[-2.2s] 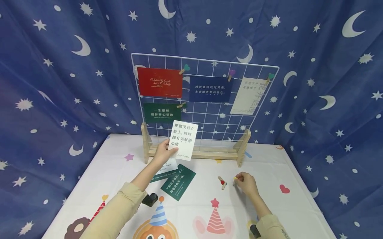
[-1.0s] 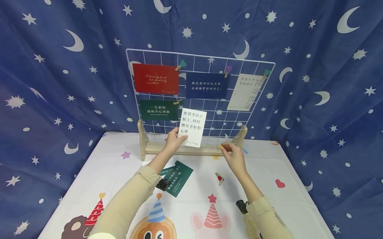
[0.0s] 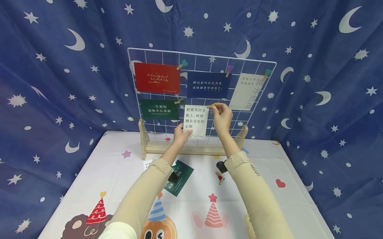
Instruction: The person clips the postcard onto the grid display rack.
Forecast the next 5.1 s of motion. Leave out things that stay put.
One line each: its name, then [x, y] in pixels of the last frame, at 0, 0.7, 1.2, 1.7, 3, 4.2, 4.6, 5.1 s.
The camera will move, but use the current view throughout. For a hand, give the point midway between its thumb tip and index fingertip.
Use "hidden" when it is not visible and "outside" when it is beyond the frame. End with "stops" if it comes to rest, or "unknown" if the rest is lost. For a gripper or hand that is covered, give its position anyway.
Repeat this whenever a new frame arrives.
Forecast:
right hand: [213, 106] [214, 104] [211, 102] [210, 102] [210, 100] [211, 101] [209, 100] [208, 100]

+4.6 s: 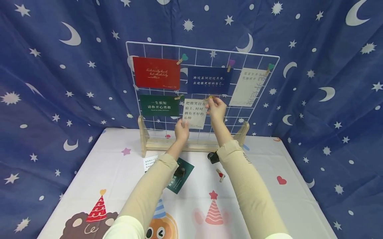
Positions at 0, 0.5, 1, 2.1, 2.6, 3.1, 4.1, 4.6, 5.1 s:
white postcard with green stripe: [151, 162] [151, 162] [151, 162] [151, 162] [151, 162] [151, 162] [151, 162] [151, 162] [158, 168]
left hand: [186, 120] [187, 120] [186, 120] [180, 129] [179, 136] [174, 140] [158, 147] [147, 161] [146, 160]
right hand: [210, 97] [208, 96] [209, 96] [215, 107] [217, 117] [219, 129] [224, 155] [230, 166] [232, 170]

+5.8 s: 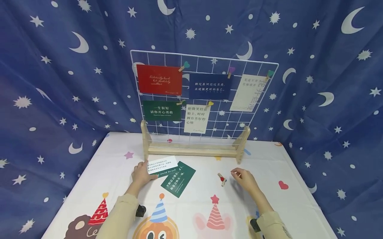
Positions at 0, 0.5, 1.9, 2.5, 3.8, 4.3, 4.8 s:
white postcard with green stripe: [162, 167] [162, 169] [161, 168] [161, 168] [152, 162] [154, 163] [156, 162]
left hand: [151, 167] [152, 171] [149, 172] [149, 172] [139, 164] [147, 170] [149, 170]

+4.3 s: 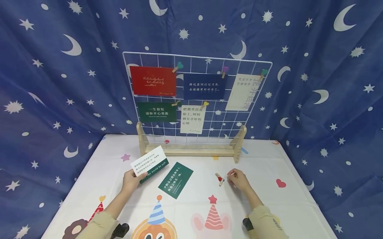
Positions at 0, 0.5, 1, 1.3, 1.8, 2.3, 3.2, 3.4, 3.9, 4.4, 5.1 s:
white postcard with green stripe: [150, 165] [152, 164] [152, 165] [151, 165] [155, 163] [161, 159] [170, 149] [173, 148] [181, 143] [190, 140] [201, 140]
wooden clip with red heart: [219, 178] [219, 178] [219, 177] [220, 177] [218, 176] [218, 175] [218, 175] [219, 173] [225, 166] stops
left hand: [144, 172] [146, 172] [147, 171] [144, 171] [147, 169] [152, 163] [160, 155] [163, 153] [170, 147] [179, 145] [189, 145]
right hand: [228, 176] [226, 176] [222, 175] [222, 174] [218, 175] [218, 176] [219, 175] [219, 172] [223, 166] [224, 164] [227, 165]

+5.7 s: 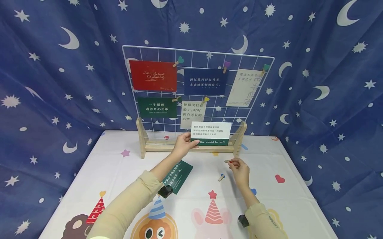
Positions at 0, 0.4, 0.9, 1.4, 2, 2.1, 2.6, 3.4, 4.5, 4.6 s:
white postcard with green stripe: [211, 133] [216, 133] [218, 128] [221, 125] [221, 124] [221, 124] [223, 123] stops
wooden clip with red heart: [229, 162] [229, 160] [241, 152] [249, 135] [246, 117] [245, 116] [245, 115] [241, 111] stops
left hand: [198, 138] [203, 137] [206, 133] [209, 130] [210, 128] [209, 127] [212, 127] stops
right hand: [229, 161] [229, 160] [241, 151] [251, 134] [250, 116] [249, 115] [248, 113] [243, 109] stops

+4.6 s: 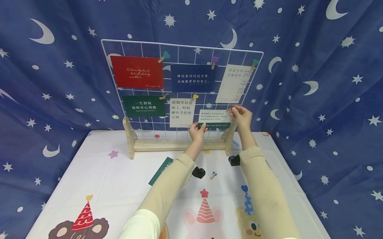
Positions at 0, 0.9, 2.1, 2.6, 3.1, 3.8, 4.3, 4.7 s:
left hand: [203, 123] [202, 124] [191, 136] [179, 135] [173, 135] [171, 140] [171, 146] [169, 154]
right hand: [232, 107] [230, 107] [233, 122] [227, 129] [224, 133] [219, 141] [218, 149] [216, 154]

